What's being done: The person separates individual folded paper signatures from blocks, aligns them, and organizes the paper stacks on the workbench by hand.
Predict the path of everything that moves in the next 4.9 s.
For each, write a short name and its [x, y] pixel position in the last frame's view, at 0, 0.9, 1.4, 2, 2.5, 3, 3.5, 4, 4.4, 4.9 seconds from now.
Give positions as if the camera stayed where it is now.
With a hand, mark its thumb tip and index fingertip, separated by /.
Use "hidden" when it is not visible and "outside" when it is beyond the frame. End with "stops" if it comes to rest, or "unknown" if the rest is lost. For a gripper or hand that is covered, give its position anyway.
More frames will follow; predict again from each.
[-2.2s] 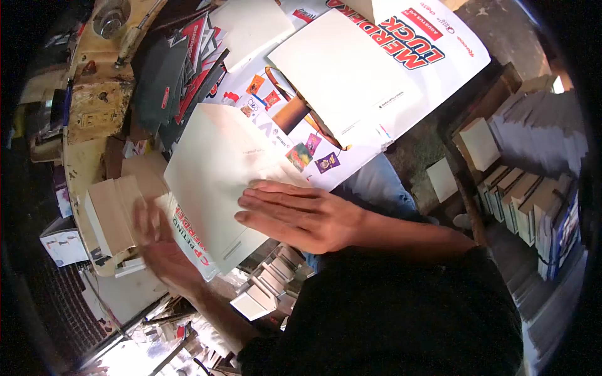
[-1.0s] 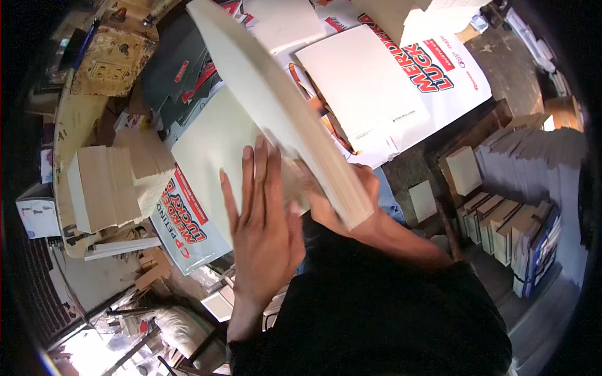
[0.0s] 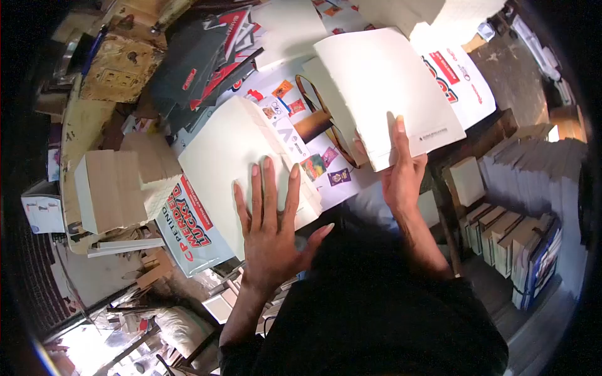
cream sewn book block: [390, 94] [369, 104] [369, 104] [369, 104] [369, 104] [369, 104] [369, 104] hidden hidden hidden
cream sewn book block: [243, 167] [249, 163] [252, 170] [221, 188] [322, 115] [328, 117] [391, 88] [368, 103] stops
left hand: [331, 228]/[285, 169] [299, 227]/[301, 188] [294, 226]/[287, 177] [150, 226]/[153, 204] [286, 210]/[266, 169] [316, 230]/[267, 170] [322, 231]/[275, 169] [300, 229]/[302, 185] [297, 229]/[295, 186] [293, 229]/[296, 186]
right hand: [401, 121]/[387, 120] [317, 220]/[316, 199] [309, 226]/[320, 183] [286, 235]/[269, 201] [328, 160]/[324, 158] [330, 157]/[331, 148] [399, 117]/[387, 115] [332, 206]/[325, 196] [319, 220]/[316, 199] [317, 222]/[314, 199]

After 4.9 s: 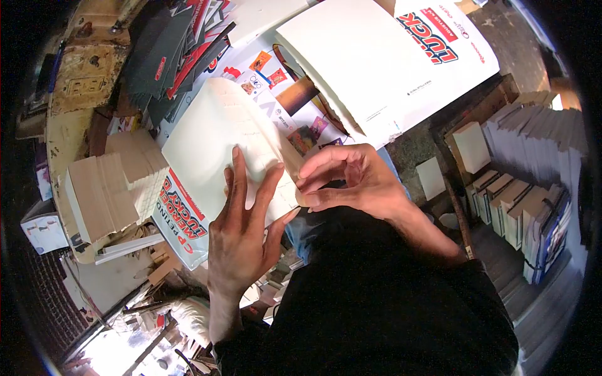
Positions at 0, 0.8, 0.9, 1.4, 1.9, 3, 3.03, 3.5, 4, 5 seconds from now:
cream sewn book block: [229, 150] [231, 151] [227, 153] [228, 176] [301, 110] [240, 174] [254, 141] [367, 57] [356, 52] [356, 52]
cream sewn book block: hidden hidden hidden hidden [255, 198] [224, 177] [226, 164] stops
left hand: [281, 214]/[278, 165] [280, 211]/[257, 156] [246, 212]/[225, 161] [268, 242]/[233, 231] [234, 267]/[243, 255] [186, 305]/[189, 256] [183, 300]/[184, 251] [230, 174]/[200, 151] [188, 136]/[153, 128] [271, 172]/[230, 125]
right hand: [308, 204]/[302, 177] [300, 201]/[297, 155] [290, 211]/[261, 187] [278, 209]/[245, 173] [307, 198]/[312, 185] [310, 248]/[290, 209] [323, 236]/[316, 194] [410, 102]/[397, 111] [510, 45]/[498, 58] unknown

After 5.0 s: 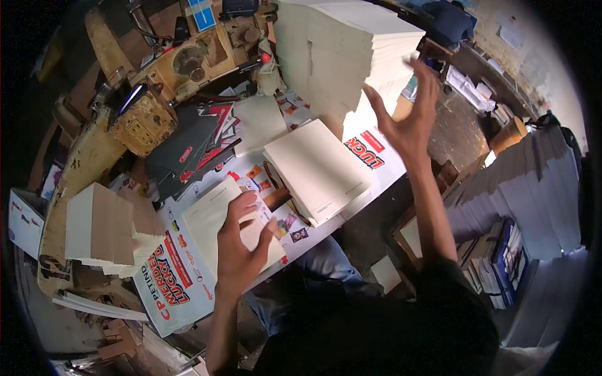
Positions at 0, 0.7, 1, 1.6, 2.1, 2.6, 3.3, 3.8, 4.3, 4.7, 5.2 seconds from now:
thick bundle of sewn paper signatures: [372, 33] [370, 37] [383, 55] [392, 68] [270, 192] [223, 259] [229, 265] [221, 266] [228, 267] stops
left hand: [273, 223]/[256, 195] [296, 230]/[278, 200] [288, 241]/[268, 213] [285, 244]/[264, 215] [228, 232]/[205, 216] [218, 300]/[185, 286] [213, 293]/[178, 291] [176, 311]/[151, 254] [243, 254]/[232, 220] [245, 258]/[235, 215] [242, 250]/[233, 212]
right hand: [372, 89]/[410, 63] [361, 62]/[370, 32] [399, 93]/[406, 53] [421, 123]/[469, 89] [338, 217]/[348, 146] [269, 262]/[259, 231] [272, 259]/[270, 264] [267, 264]/[272, 247] [272, 261]/[274, 244] [270, 255]/[264, 239] [274, 260]/[264, 243]

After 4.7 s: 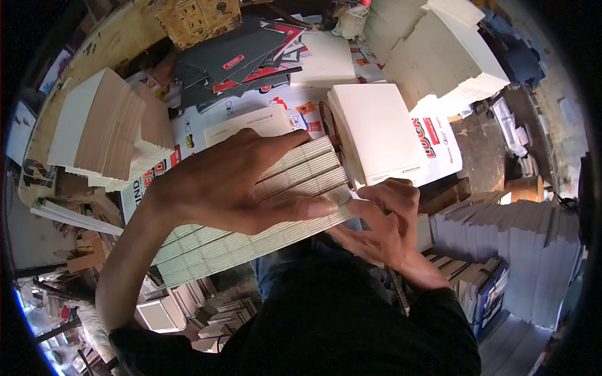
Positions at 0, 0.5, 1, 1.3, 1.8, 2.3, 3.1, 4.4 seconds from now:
thick bundle of sewn paper signatures: [252, 211] [243, 216] [241, 203] [236, 200] [264, 167] [256, 155] [242, 160] [223, 170]
left hand: [310, 216]/[302, 153] [311, 205]/[299, 149] [269, 177]/[266, 146] [268, 150]/[266, 139] [281, 208]/[252, 128] [220, 223]/[195, 189] [251, 234]/[175, 156] [224, 230]/[186, 202]
right hand: [330, 218]/[348, 201] [331, 225]/[342, 204] [328, 218]/[337, 214] [323, 211]/[303, 183] [304, 185]/[358, 87] [313, 214]/[331, 117] [267, 200]/[282, 119] [292, 243]/[304, 173]

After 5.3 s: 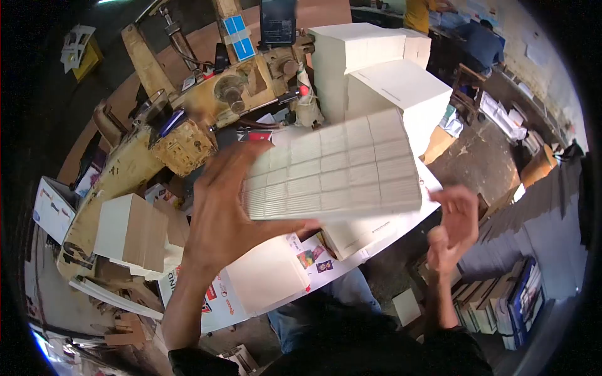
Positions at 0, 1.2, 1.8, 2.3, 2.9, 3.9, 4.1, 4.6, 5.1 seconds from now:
thick bundle of sewn paper signatures: [331, 169] [344, 189] [340, 202] [369, 246] [355, 196] [374, 194] [339, 229] [97, 254] [100, 217]
pile of cream book blocks: [356, 241] [356, 241] [350, 209] [377, 237] [364, 177] [346, 184] [299, 192] [188, 211] [122, 224]
left hand: [308, 224]/[274, 154] [309, 121]/[287, 113] [320, 162]/[320, 173] [323, 218]/[321, 211] [307, 188]/[315, 182] [315, 248]/[309, 176] [259, 274]/[252, 223] [68, 291]/[64, 268] [76, 259]/[73, 248]
right hand: [422, 232]/[449, 186] [368, 214]/[362, 208] [400, 253]/[397, 249] [413, 279]/[403, 251] [393, 241]/[407, 178] [428, 221]/[425, 211] [428, 225]/[415, 214] [103, 225]/[117, 215] [93, 173]/[112, 178]

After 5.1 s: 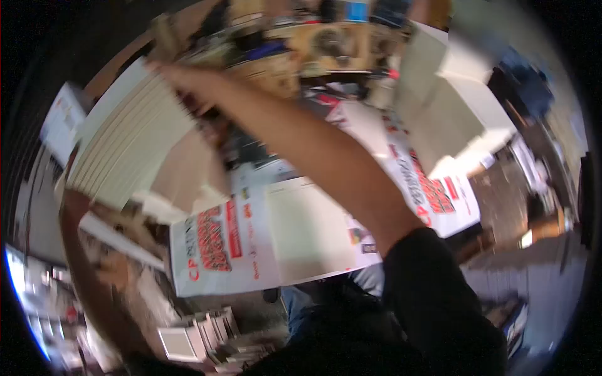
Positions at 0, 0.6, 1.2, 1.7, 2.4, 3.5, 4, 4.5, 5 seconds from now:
thick bundle of sewn paper signatures: [472, 113] [472, 113] [475, 113] [465, 124] [362, 222] [311, 221] [337, 218] [345, 222] [352, 218]
left hand: [81, 182]/[80, 170] [239, 229]/[235, 225] [362, 216]/[358, 204] [437, 218]/[429, 198] [367, 213]/[369, 205] [265, 238]/[267, 216] [309, 243]/[286, 209] [348, 275]/[359, 245] [354, 271]/[363, 245]
right hand: [146, 73]/[159, 92] [448, 166]/[447, 157] [508, 123]/[507, 137] [507, 148]/[488, 141] [421, 267]/[422, 220] [354, 218]/[342, 207] [376, 207]/[362, 191] [375, 228]/[362, 223] [373, 266]/[368, 261]

